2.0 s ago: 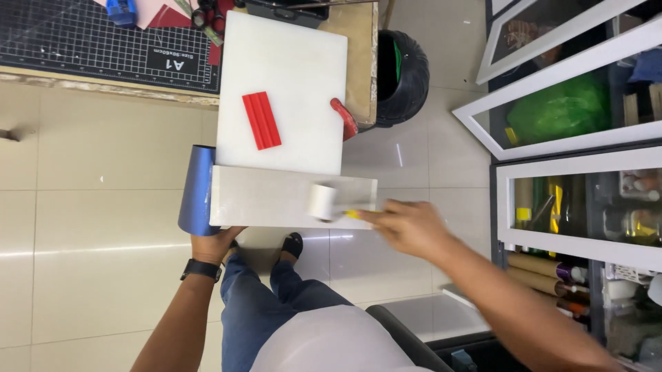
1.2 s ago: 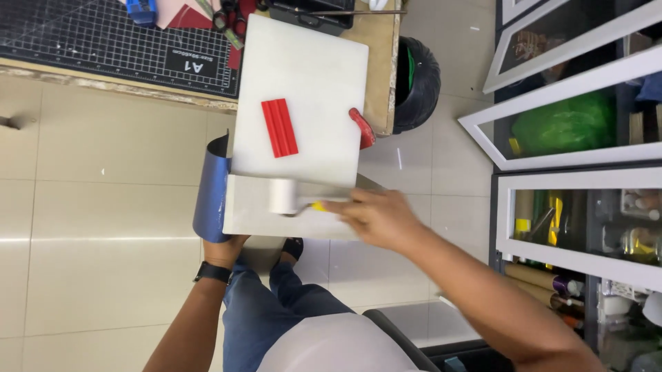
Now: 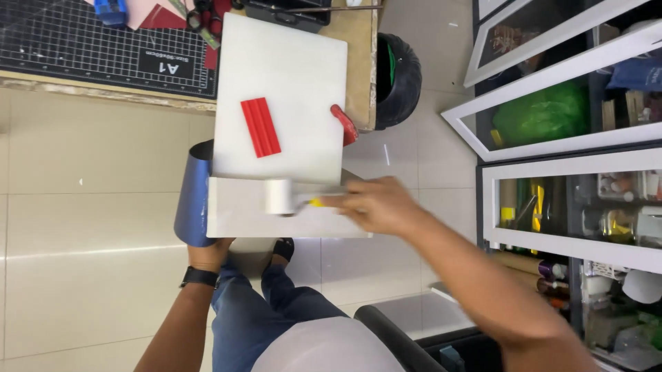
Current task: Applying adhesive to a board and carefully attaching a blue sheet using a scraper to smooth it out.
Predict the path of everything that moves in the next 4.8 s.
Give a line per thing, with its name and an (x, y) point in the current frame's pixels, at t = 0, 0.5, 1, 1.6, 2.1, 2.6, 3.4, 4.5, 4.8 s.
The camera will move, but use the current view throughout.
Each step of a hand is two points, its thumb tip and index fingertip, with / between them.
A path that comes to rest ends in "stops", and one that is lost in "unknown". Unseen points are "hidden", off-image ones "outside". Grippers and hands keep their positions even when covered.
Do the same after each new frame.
small paint roller with yellow handle: (307, 203) (372, 197) (320, 208) (289, 228) (427, 237) (381, 242) outside (297, 4) (297, 4)
blue sheet: (193, 195) (194, 190) (193, 195) (194, 198) (196, 198) (196, 203) (147, 208) (346, 213) (339, 210)
left hand: (243, 221)/(217, 199) (245, 223)/(220, 198) (244, 222)/(218, 199) (241, 224)/(215, 200) (247, 229)/(223, 203) (248, 236)/(221, 200) (177, 264)/(164, 230) (356, 249)/(387, 228) (363, 252)/(383, 223)
right hand: (344, 207)/(329, 206) (408, 206)/(392, 200) (354, 219)/(336, 215) (332, 235)/(314, 233) (446, 263)/(437, 248) (386, 271)/(390, 246) (293, 4)/outside (549, 231)/(449, 205) (442, 222)/(439, 214)

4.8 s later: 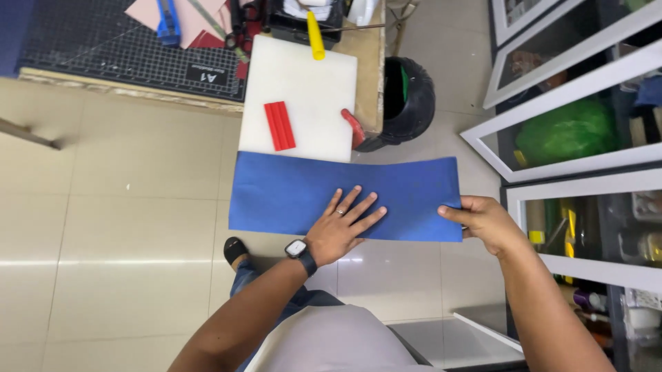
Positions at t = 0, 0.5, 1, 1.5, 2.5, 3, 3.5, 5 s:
red plastic scraper: (279, 125) (279, 125) (279, 125) (279, 125) (279, 125) (279, 125) (279, 121) (227, 201)
blue sheet: (345, 197) (338, 199) (333, 198) (331, 198) (328, 197) (317, 196) (295, 195) (318, 195)
left hand: (367, 238)/(384, 209) (223, 192)/(229, 189) (230, 191)/(233, 188) (231, 194)/(230, 189) (235, 195)/(232, 188) (235, 194)/(232, 188) (241, 192)/(233, 187) (280, 169)/(285, 157)
right hand: (440, 210)/(439, 205) (422, 217)/(426, 211) (413, 216)/(422, 211) (414, 217)/(421, 212) (410, 216)/(416, 213) (345, 152)/(348, 139) (275, 135)/(294, 114) (231, 208)/(230, 195)

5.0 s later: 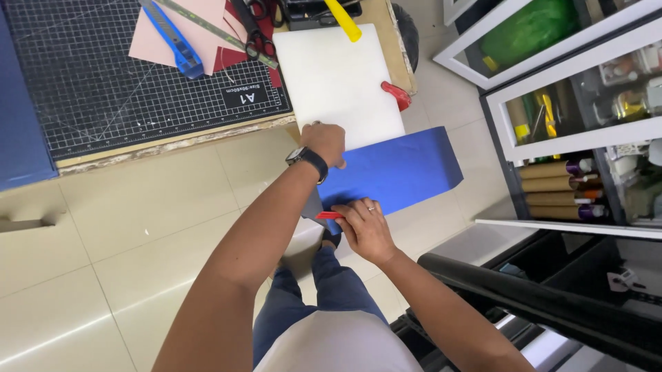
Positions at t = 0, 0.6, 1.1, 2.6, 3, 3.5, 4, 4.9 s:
red plastic scraper: (331, 215) (337, 190) (323, 218) (320, 168) (316, 171) (334, 199) (332, 187) (344, 200)
left hand: (340, 163)/(337, 151) (344, 158)/(339, 154) (345, 159)/(341, 155) (321, 162)/(307, 168) (308, 150)/(305, 167) (312, 188)/(308, 177) stops
right hand: (336, 219)/(332, 209) (341, 199)/(341, 195) (334, 212)/(332, 209) (330, 175)/(325, 171) (328, 175)/(322, 169) (347, 196)/(341, 192) (346, 187)/(336, 183) (357, 195)/(349, 193)

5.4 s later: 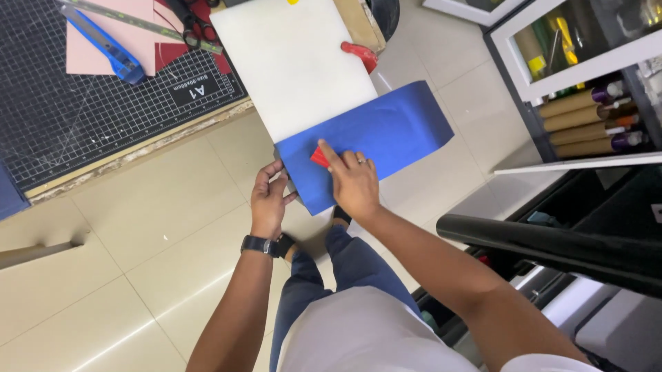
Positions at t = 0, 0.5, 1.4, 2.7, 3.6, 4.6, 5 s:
red plastic scraper: (322, 158) (324, 156) (298, 184) (335, 175) (294, 145) (285, 142) (276, 148)
left hand: (284, 176)/(283, 162) (282, 176)/(280, 162) (286, 170)/(278, 162) (295, 171)/(279, 162) (279, 164)/(280, 161) (270, 168)/(279, 160) (267, 168)/(280, 160)
right hand: (329, 174)/(319, 150) (328, 172)/(323, 145) (314, 196)/(306, 167) (350, 190)/(342, 172) (318, 157)/(310, 134) (303, 143)/(285, 134) (295, 149)/(278, 144)

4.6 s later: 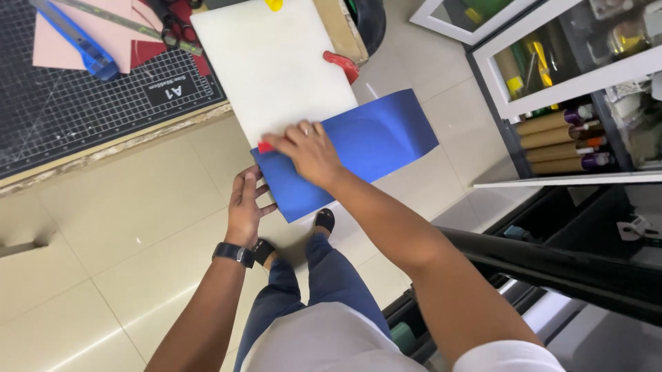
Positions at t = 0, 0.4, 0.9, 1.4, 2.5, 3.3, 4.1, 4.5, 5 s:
red plastic scraper: (266, 147) (257, 152) (331, 130) (297, 183) (378, 164) (423, 141) (360, 207) (360, 207) (401, 176)
blue sheet: (348, 150) (345, 147) (346, 148) (348, 148) (354, 139) (358, 137) (332, 153) (325, 158) (308, 181)
left hand: (249, 172)/(259, 165) (246, 172)/(261, 164) (256, 171)/(259, 164) (272, 173)/(261, 166) (320, 200)/(318, 168) (317, 196)/(312, 167) (333, 187)/(351, 164) (371, 163)/(387, 140) (382, 154)/(370, 151)
right hand: (285, 149)/(267, 139) (276, 154)/(259, 148) (331, 148)/(334, 133) (317, 195)/(315, 175) (375, 181)/(386, 160) (419, 160)/(429, 140) (367, 191)/(371, 187) (367, 190)/(370, 184) (399, 186)/(397, 168)

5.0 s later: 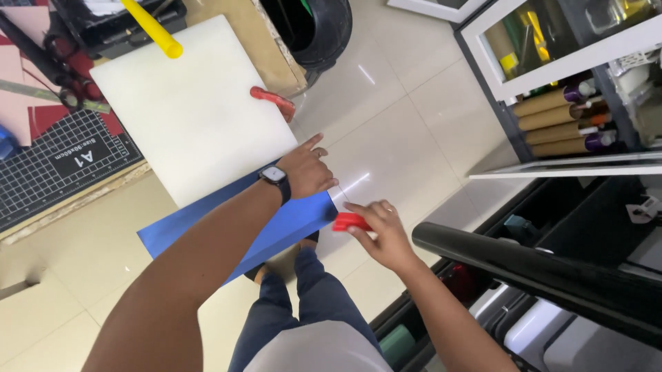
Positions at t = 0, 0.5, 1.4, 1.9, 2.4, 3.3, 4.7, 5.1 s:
red plastic scraper: (351, 221) (300, 149) (269, 171) (271, 204) (297, 194) (339, 193) (299, 219) (294, 215)
blue sheet: (259, 225) (269, 215) (261, 208) (260, 210) (258, 212) (255, 208) (287, 193) (286, 192)
left hand: (337, 188)/(327, 183) (282, 184)/(278, 152) (282, 245)/(263, 210) (282, 245)/(255, 213) (280, 243)/(257, 213) (273, 244)/(252, 215) (250, 258)/(236, 223) (247, 256)/(233, 224)
right hand: (349, 232)/(345, 213) (306, 157)/(306, 148) (283, 176)/(276, 170) (278, 196)/(271, 193) (307, 191)/(301, 184) (334, 206)/(342, 196) (309, 236)/(306, 217) (308, 230)/(304, 209)

